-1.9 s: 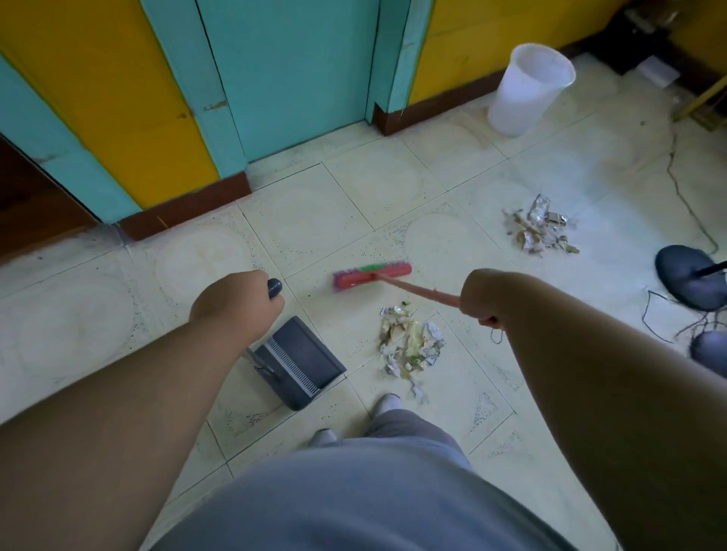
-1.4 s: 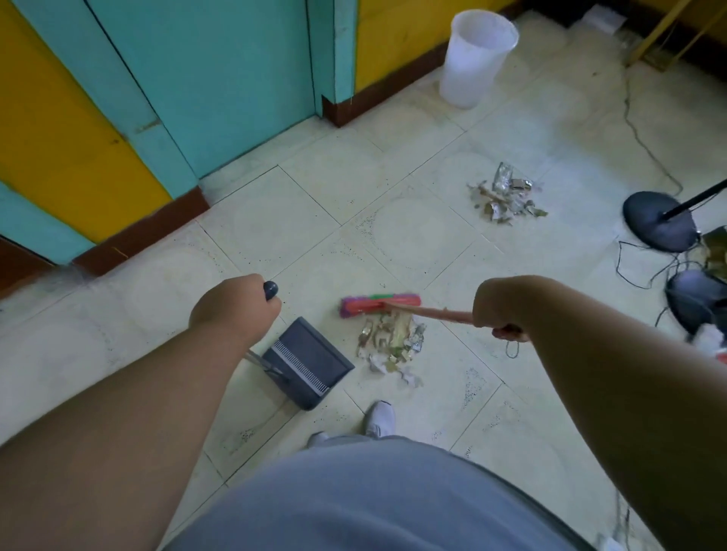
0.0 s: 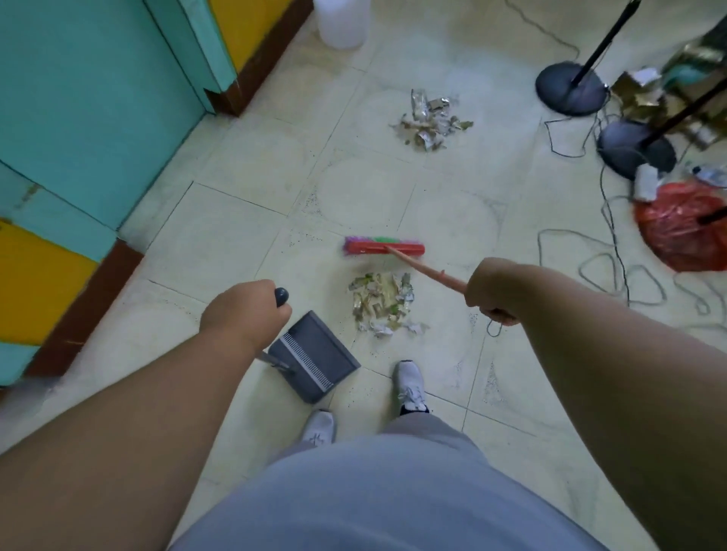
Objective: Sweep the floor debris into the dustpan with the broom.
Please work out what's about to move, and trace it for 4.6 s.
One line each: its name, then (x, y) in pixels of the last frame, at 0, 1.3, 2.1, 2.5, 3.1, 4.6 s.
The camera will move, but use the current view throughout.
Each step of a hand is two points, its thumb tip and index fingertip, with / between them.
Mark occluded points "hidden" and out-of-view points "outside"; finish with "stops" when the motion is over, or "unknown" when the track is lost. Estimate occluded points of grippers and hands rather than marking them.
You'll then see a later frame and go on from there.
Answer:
red broom with wooden handle: (403, 257) (383, 282) (356, 281) (359, 262) (334, 304) (285, 335)
gray long-handled dustpan: (309, 357) (279, 353) (277, 347) (277, 349) (273, 356) (263, 371)
pile of paper and foil scraps: (382, 302) (382, 302) (348, 305) (329, 305) (317, 329) (273, 367)
left hand: (277, 296)/(266, 307) (275, 289)/(263, 297) (282, 276)/(271, 282) (281, 279)/(270, 284) (282, 281)/(271, 287) (281, 294)/(272, 299)
right hand: (481, 300)/(487, 304) (397, 266)/(393, 268) (371, 266)/(366, 266) (369, 291)/(360, 284) (371, 320)/(356, 319) (314, 319)/(302, 324)

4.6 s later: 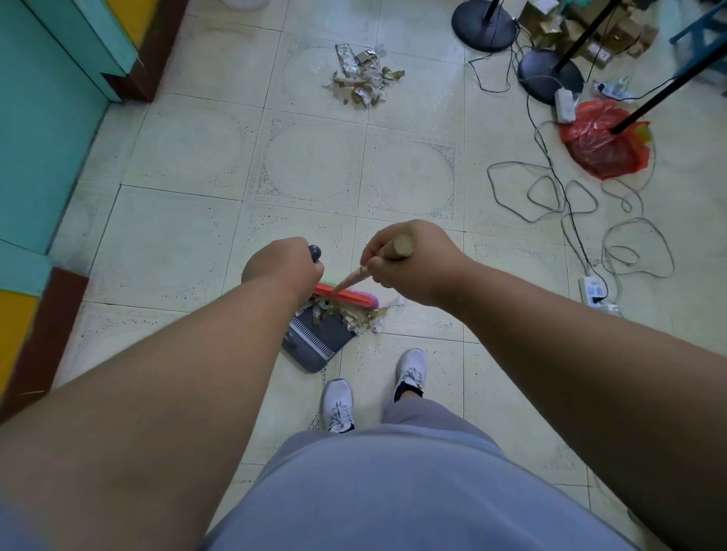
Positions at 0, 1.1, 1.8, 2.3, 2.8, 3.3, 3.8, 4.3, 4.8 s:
red broom with wooden handle: (350, 281) (397, 276) (347, 277) (354, 258) (320, 292) (348, 273) (366, 309) (318, 308) (323, 294)
gray long-handled dustpan: (312, 335) (317, 343) (309, 343) (302, 354) (302, 360) (299, 361) (303, 356) (304, 364) (297, 369)
pile of paper and foil scraps: (346, 315) (348, 321) (322, 332) (318, 335) (307, 357) (308, 351) (311, 345) (308, 353) (304, 361)
left hand: (309, 256)/(301, 263) (309, 268)/(298, 273) (305, 267)/(293, 274) (290, 282)/(281, 290) (288, 283)/(279, 293) (274, 287)/(266, 296) (269, 284)/(263, 295) (284, 288)/(272, 301) (267, 293)/(258, 306)
right hand: (376, 258)/(364, 266) (424, 249)/(414, 260) (389, 236)/(376, 244) (376, 246)/(364, 252) (375, 251)/(360, 258) (385, 243)/(368, 251) (394, 265)/(394, 276) (358, 272)/(345, 282) (362, 251)/(349, 261)

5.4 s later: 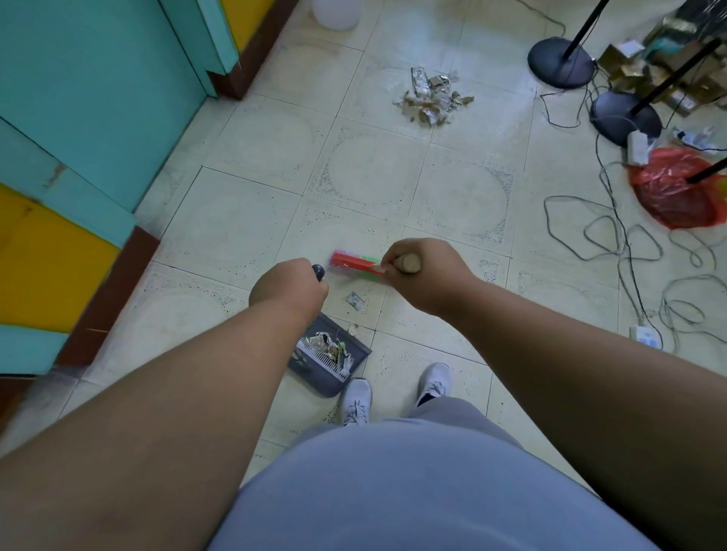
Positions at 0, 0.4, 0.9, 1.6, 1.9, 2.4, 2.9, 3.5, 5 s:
red broom with wooden handle: (373, 267) (353, 289) (344, 274) (328, 296) (329, 279) (331, 258) (292, 286) (365, 234) (366, 141)
gray long-handled dustpan: (325, 356) (327, 354) (324, 352) (314, 355) (311, 350) (299, 349) (298, 350) (309, 329) (324, 208)
pile of paper and foil scraps: (329, 350) (329, 349) (329, 346) (318, 347) (313, 341) (301, 341) (300, 344) (312, 325) (332, 205)
left hand: (310, 277)/(303, 287) (314, 272)/(305, 282) (310, 267)/(301, 279) (295, 274)/(291, 281) (292, 268)/(284, 278) (278, 277)/(271, 285) (274, 273)/(266, 285) (279, 264)/(273, 276) (296, 145)/(286, 161)
right hand: (390, 265)/(385, 272) (388, 267)/(374, 275) (392, 227)/(379, 237) (364, 259)/(350, 268) (373, 232)/(361, 241) (360, 250)/(348, 256) (330, 253)/(319, 265) (415, 204)/(399, 207) (391, 114)/(384, 125)

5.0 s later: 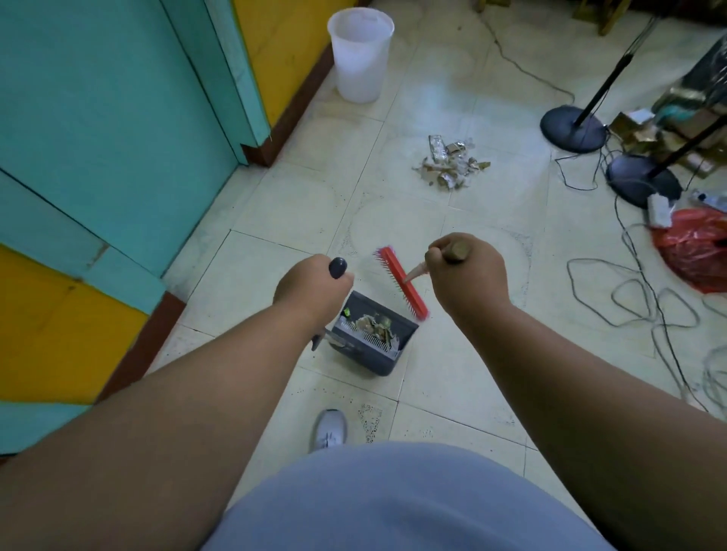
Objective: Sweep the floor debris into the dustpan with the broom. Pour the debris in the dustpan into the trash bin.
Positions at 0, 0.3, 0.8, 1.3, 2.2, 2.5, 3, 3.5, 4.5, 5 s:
red broom with wooden handle: (411, 275) (396, 229) (418, 137) (387, 50) outside outside outside outside outside outside
gray long-handled dustpan: (367, 334) (353, 291) (385, 193) (348, 99) outside outside outside outside outside outside
pile of paper and foil scraps: (375, 331) (362, 296) (386, 207) (354, 119) outside outside outside outside outside outside
left hand: (341, 272)/(331, 287) (355, 226)/(343, 236) (367, 119)/(359, 129) (346, 36)/(339, 44) outside outside outside outside outside outside
right hand: (437, 252)/(430, 260) (430, 207)/(418, 214) (446, 105)/(439, 120) (418, 18)/(412, 34) outside outside outside outside outside outside

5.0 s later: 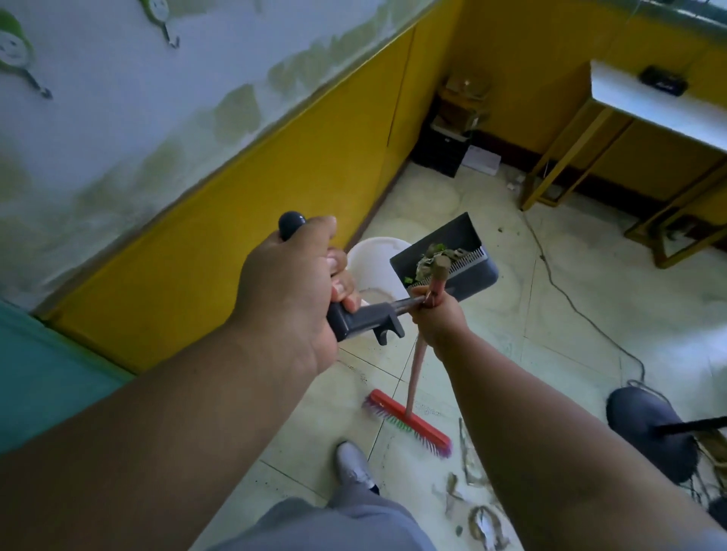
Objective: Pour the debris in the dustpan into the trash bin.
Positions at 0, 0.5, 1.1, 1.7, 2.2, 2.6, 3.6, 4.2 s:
red broom with wooden handle: (416, 369) (416, 337) (417, 324) (420, 323) (417, 317) (419, 315) (413, 313) (423, 321)
gray long-handled dustpan: (440, 268) (439, 240) (431, 231) (429, 226) (420, 222) (423, 233) (419, 227) (437, 233)
pile of paper and foil scraps: (434, 261) (425, 244) (414, 242) (407, 234) (396, 232) (396, 276) (396, 276) hidden
left hand: (338, 217)/(328, 243) (315, 192)/(318, 214) (323, 223)/(316, 181) (414, 226)/(371, 251) (382, 241)/(350, 270) (364, 238)/(354, 262) (369, 248)/(340, 285) (415, 244)/(391, 259)
right hand: (412, 299)/(410, 293) (406, 272)/(402, 273) (404, 267)/(404, 266) (404, 262)/(406, 261) (397, 262)/(398, 261) (395, 261)/(394, 261) (390, 256)/(386, 251) (408, 263)/(404, 256)

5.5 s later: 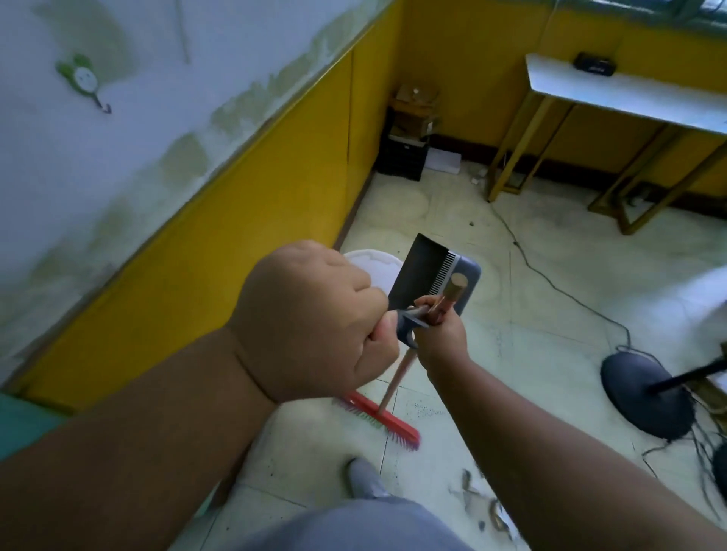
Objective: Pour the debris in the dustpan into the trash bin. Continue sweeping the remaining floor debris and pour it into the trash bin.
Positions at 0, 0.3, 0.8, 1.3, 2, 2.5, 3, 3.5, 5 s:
red broom with wooden handle: (394, 384) (411, 461) (483, 543) outside outside outside outside outside (632, 499)
gray long-handled dustpan: (429, 287) (444, 367) (489, 497) outside outside outside outside outside (514, 436)
left hand: (385, 300)/(345, 324) (412, 409)/(344, 419) (501, 406)/(447, 426) (624, 535)/(577, 518) (512, 544)/(503, 539) (492, 547)/(485, 537) (481, 545)/(493, 457) (495, 501)/(476, 470) (539, 393)/(525, 387)
right hand: (415, 313)/(411, 307) (428, 371)/(423, 372) (496, 451)/(499, 433) outside outside outside outside outside (668, 491)/(672, 500)

